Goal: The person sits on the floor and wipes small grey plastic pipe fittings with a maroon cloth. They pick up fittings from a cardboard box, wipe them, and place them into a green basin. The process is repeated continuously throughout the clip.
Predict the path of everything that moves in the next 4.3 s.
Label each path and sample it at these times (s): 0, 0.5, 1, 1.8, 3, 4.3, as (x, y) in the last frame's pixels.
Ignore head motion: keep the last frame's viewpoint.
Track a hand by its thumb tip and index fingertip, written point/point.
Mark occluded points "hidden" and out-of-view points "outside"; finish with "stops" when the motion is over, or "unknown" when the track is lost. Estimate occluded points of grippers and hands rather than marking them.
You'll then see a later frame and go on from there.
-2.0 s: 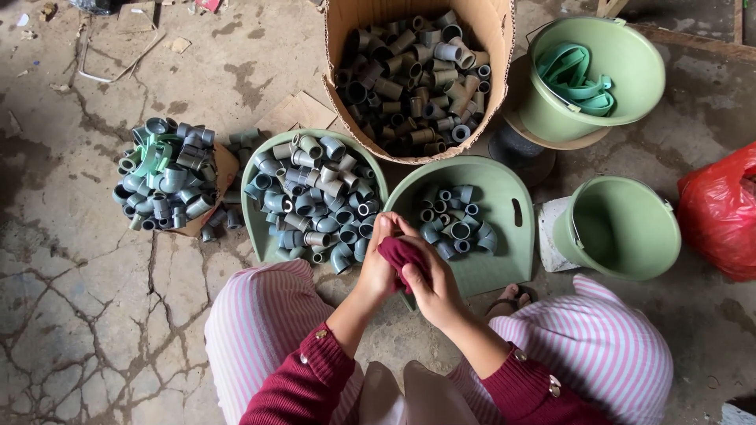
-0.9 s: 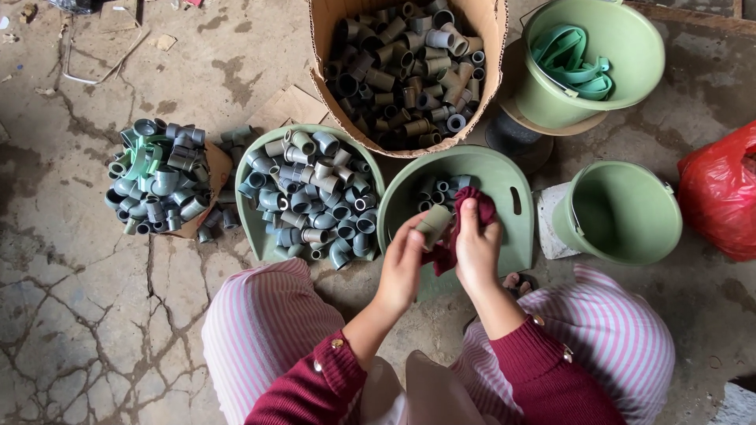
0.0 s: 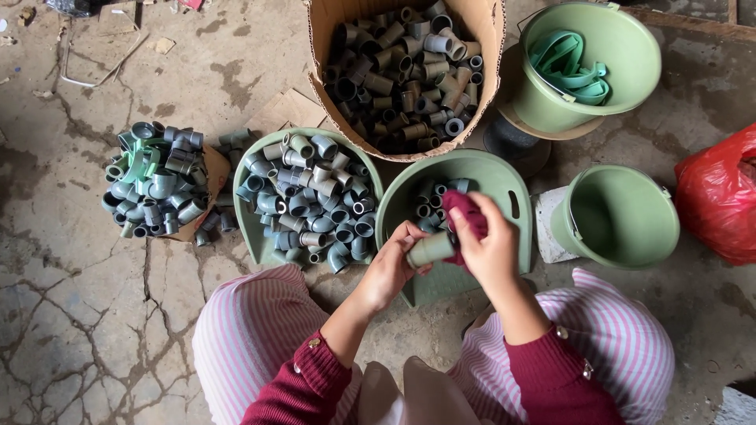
maroon cloth: (465, 220) (397, 230) (404, 303) (431, 218) (539, 145) (507, 148)
grey-green straight pipe fitting: (431, 249) (413, 256) (398, 262) (411, 222) (446, 204) hidden
left hand: (411, 238)/(425, 237) (376, 210)/(398, 239) (390, 225)/(404, 246) (402, 226)/(407, 227) (450, 205)/(440, 202) (402, 144)/(400, 143)
right hand: (454, 212)/(466, 197) (410, 259)/(390, 239) (398, 281)/(413, 295) (421, 237)/(432, 236) (595, 118)/(581, 114) (541, 125)/(529, 121)

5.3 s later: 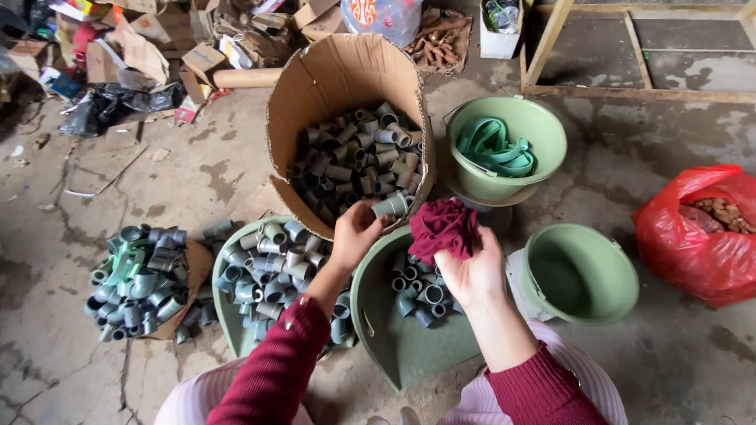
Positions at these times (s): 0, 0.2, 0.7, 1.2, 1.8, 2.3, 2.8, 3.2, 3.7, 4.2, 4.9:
maroon cloth: (443, 229) (405, 253) (365, 321) (354, 297) (335, 289) (352, 327) (341, 322) (342, 331) (348, 328) (347, 302) (361, 354)
grey-green straight pipe fitting: (391, 207) (371, 270) (343, 316) (344, 304) (333, 294) (330, 300) (328, 308) (332, 302) (328, 299) (325, 297) (333, 311)
left hand: (388, 219)/(381, 208) (376, 280)/(373, 268) (351, 317)/(351, 300) (344, 300)/(341, 285) (319, 283)/(338, 282) (321, 300)/(327, 311) (306, 288)/(325, 307) (321, 302)/(329, 319) (327, 311)/(328, 331) (302, 285)/(320, 285) (313, 308)/(312, 319)
right hand: (469, 214)/(461, 206) (419, 247)/(425, 207) (358, 330)/(358, 306) (331, 313)/(345, 276) (338, 289)/(333, 260) (341, 330)/(340, 303) (346, 305)/(341, 283) (328, 310)/(331, 289) (328, 291)/(331, 305) (339, 307)/(341, 265) (353, 312)/(357, 327)

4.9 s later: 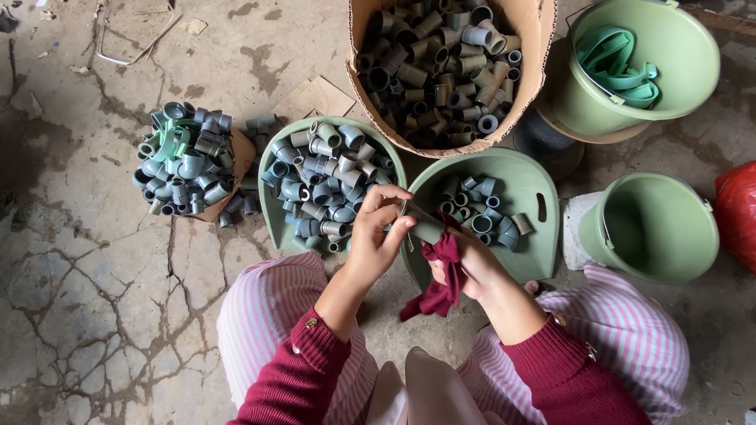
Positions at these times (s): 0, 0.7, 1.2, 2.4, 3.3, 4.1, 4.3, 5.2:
maroon cloth: (439, 272) (459, 216) (420, 235) (411, 237) (586, 148) (521, 155) (507, 155) (498, 155)
grey-green straight pipe fitting: (423, 224) (404, 205) hidden hidden (423, 248) (439, 228) stops
left hand: (413, 217)/(404, 228) (389, 194)/(419, 192) (398, 202)/(420, 193) (387, 200)/(402, 222) (423, 244)/(422, 254) (426, 117)/(426, 115) (472, 96)/(473, 94) (446, 143)/(443, 131)
right hand: (436, 230)/(440, 245) (482, 212)/(494, 182) (419, 235)/(411, 215) (398, 238)/(415, 222) (610, 129)/(590, 132) (543, 130)/(523, 131) (524, 134)/(504, 133) (515, 138)/(498, 130)

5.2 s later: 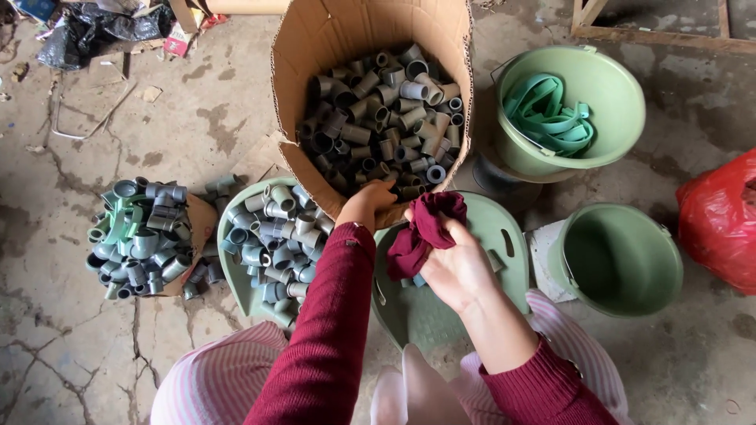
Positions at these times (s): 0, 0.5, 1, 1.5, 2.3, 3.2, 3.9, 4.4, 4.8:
maroon cloth: (423, 230) (476, 248) (376, 343) (367, 380) (387, 327) (366, 373) (399, 331) (367, 328) (390, 329)
blue-grey pipe fitting: hidden (389, 182) (351, 365) (351, 353) (352, 337) (346, 350) (375, 333) (327, 312) (355, 317)
left hand: (395, 194)/(393, 181) (390, 186)/(394, 184) (352, 371)/(332, 337) (336, 390)/(337, 352) (339, 329)/(341, 301) (334, 308)/(358, 327) (354, 334)/(372, 310) (325, 306)/(326, 299) (346, 320)/(359, 298)
right hand: (437, 213)/(421, 204) (510, 220)/(490, 225) (359, 315)/(368, 307) (350, 363)/(352, 347) (377, 314)/(372, 311) (357, 372)/(336, 348) (396, 302)/(389, 313) (373, 327)/(354, 308) (360, 328)/(363, 317)

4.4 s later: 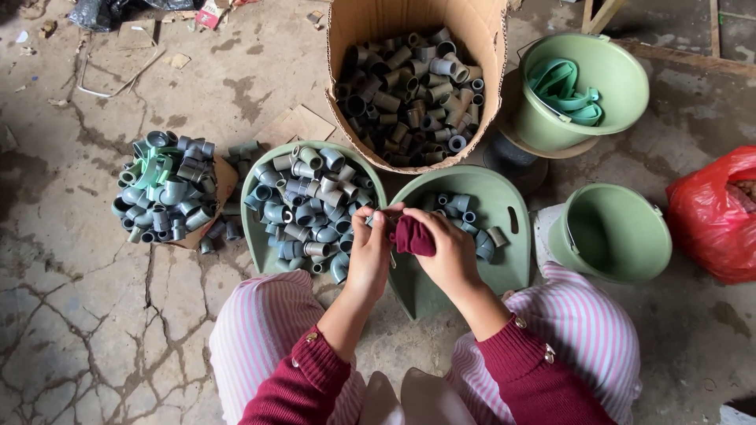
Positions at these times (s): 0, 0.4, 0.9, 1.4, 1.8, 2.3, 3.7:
maroon cloth: (413, 235) (433, 238) (428, 257) (435, 254) (436, 247) (446, 243) (524, 137)
blue-grey pipe fitting: (378, 221) (399, 232) (392, 218) (407, 235) (419, 249) (435, 266) (458, 202)
left hand: (378, 214)/(377, 210) (392, 231)/(402, 217) (400, 225)/(403, 203) (414, 223)/(430, 221) (412, 221)/(406, 225) (420, 234)/(424, 222) (459, 206)/(460, 196)
right hand: (416, 238)/(406, 213) (407, 236)/(409, 228) (408, 256)/(410, 250) (429, 253)/(435, 239) (420, 252)/(424, 242) (418, 217)/(422, 227) (519, 133)/(522, 109)

